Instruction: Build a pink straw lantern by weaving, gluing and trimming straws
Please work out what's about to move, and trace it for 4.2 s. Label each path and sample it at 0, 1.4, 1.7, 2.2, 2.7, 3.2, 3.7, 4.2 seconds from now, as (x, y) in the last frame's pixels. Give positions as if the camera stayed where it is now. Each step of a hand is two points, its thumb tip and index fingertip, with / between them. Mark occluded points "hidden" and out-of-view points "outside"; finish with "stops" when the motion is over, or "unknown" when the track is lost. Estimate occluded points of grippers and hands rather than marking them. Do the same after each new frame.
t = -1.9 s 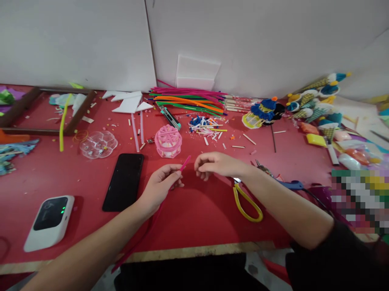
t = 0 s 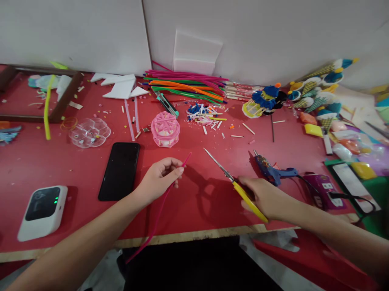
long pink straw: (160, 210) (158, 213) (155, 215) (153, 216) (153, 208) (150, 210) (151, 210) (149, 215)
scissors with yellow and red handles: (235, 183) (220, 190) (219, 190) (220, 191) (214, 195) stops
left hand: (184, 171)/(180, 170) (183, 168)/(183, 168) (182, 169)/(182, 168) (183, 169)/(182, 169) (180, 161)/(176, 164) (179, 162)/(176, 164) (180, 163)/(176, 168) (183, 167)/(180, 170)
right hand: (239, 197)/(240, 193) (212, 199)/(230, 205) (211, 199)/(230, 206) (209, 199)/(231, 208) (234, 187)/(225, 185) (231, 172)/(230, 179) (201, 137)/(194, 139) (187, 153)/(181, 155)

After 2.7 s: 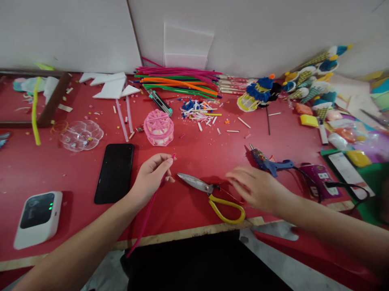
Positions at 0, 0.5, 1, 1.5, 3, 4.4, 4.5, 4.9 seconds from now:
long pink straw: (150, 209) (147, 211) (147, 211) (146, 216) (147, 209) (149, 211) (150, 211) (153, 209)
left hand: (174, 160)/(171, 163) (173, 161)/(171, 163) (175, 162)/(171, 167) (178, 166)/(175, 169) (170, 160)/(166, 161) (178, 169)/(170, 164) stops
right hand: (231, 182)/(222, 181) (228, 168)/(227, 174) (195, 135)/(189, 137) (182, 152)/(176, 154) (222, 199)/(220, 197) (209, 205)/(229, 208) (209, 204)/(228, 208) (208, 202)/(233, 208)

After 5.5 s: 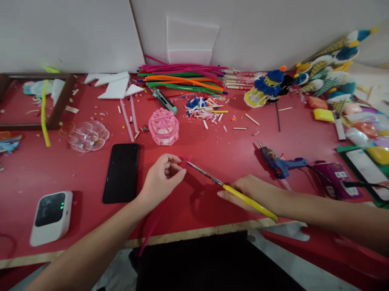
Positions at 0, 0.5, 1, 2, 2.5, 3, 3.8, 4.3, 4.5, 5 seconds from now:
long pink straw: (162, 209) (146, 218) (148, 213) (148, 217) (146, 222) (147, 224) (145, 217) (127, 199) (131, 197) (139, 192)
scissors with yellow and red handles: (225, 187) (221, 184) (226, 187) (235, 182) (239, 181) stops
left hand: (184, 171)/(178, 166) (178, 173)/(177, 164) (181, 167)/(175, 161) (177, 162)/(168, 159) (176, 162)/(167, 159) (176, 162)/(167, 159) (171, 159)/(164, 158) (127, 158)/(126, 158) (129, 155)/(126, 151) (140, 150)/(135, 148)
right hand: (217, 194)/(243, 200) (214, 193)/(240, 199) (218, 196)/(237, 203) (248, 177)/(237, 177) (202, 129)/(198, 127) unknown

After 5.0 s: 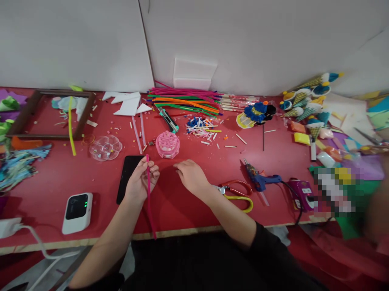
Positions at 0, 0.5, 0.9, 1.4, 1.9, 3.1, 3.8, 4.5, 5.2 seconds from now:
right hand: (179, 170)/(171, 169) (180, 161)/(176, 161) (175, 152)/(174, 156) (173, 153)/(175, 155) (176, 153)/(173, 154) (177, 153)/(174, 152) (176, 156)/(170, 155) (175, 156)/(170, 156) (175, 157)/(171, 159)

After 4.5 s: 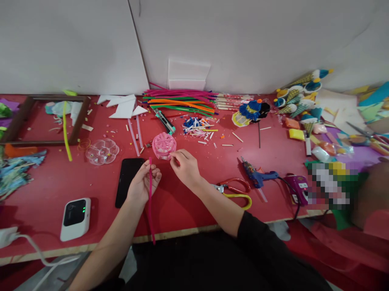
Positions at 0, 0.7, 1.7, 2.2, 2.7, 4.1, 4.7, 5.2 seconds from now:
right hand: (173, 158)/(167, 158) (172, 158)/(168, 160) (174, 158)/(170, 157) (173, 157)/(169, 156) (173, 156)/(170, 155) (170, 154)/(175, 152) stops

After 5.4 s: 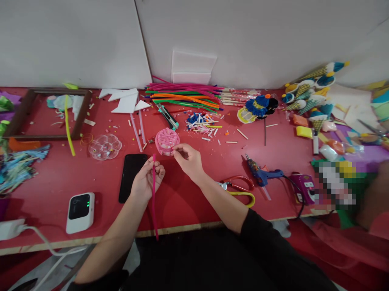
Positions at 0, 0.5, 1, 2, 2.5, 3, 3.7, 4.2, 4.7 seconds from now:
short pink straw piece: (174, 150) (175, 150) (175, 149) (175, 149) (175, 150) (175, 149) (188, 148) (185, 161) (187, 161)
right hand: (174, 152)/(173, 151) (174, 151)/(179, 147) (174, 151)/(180, 145) (173, 151)/(180, 145) (173, 151)/(180, 145) (173, 151)/(180, 146) (189, 147)/(190, 146) (186, 164)/(186, 163) (185, 165)/(176, 161)

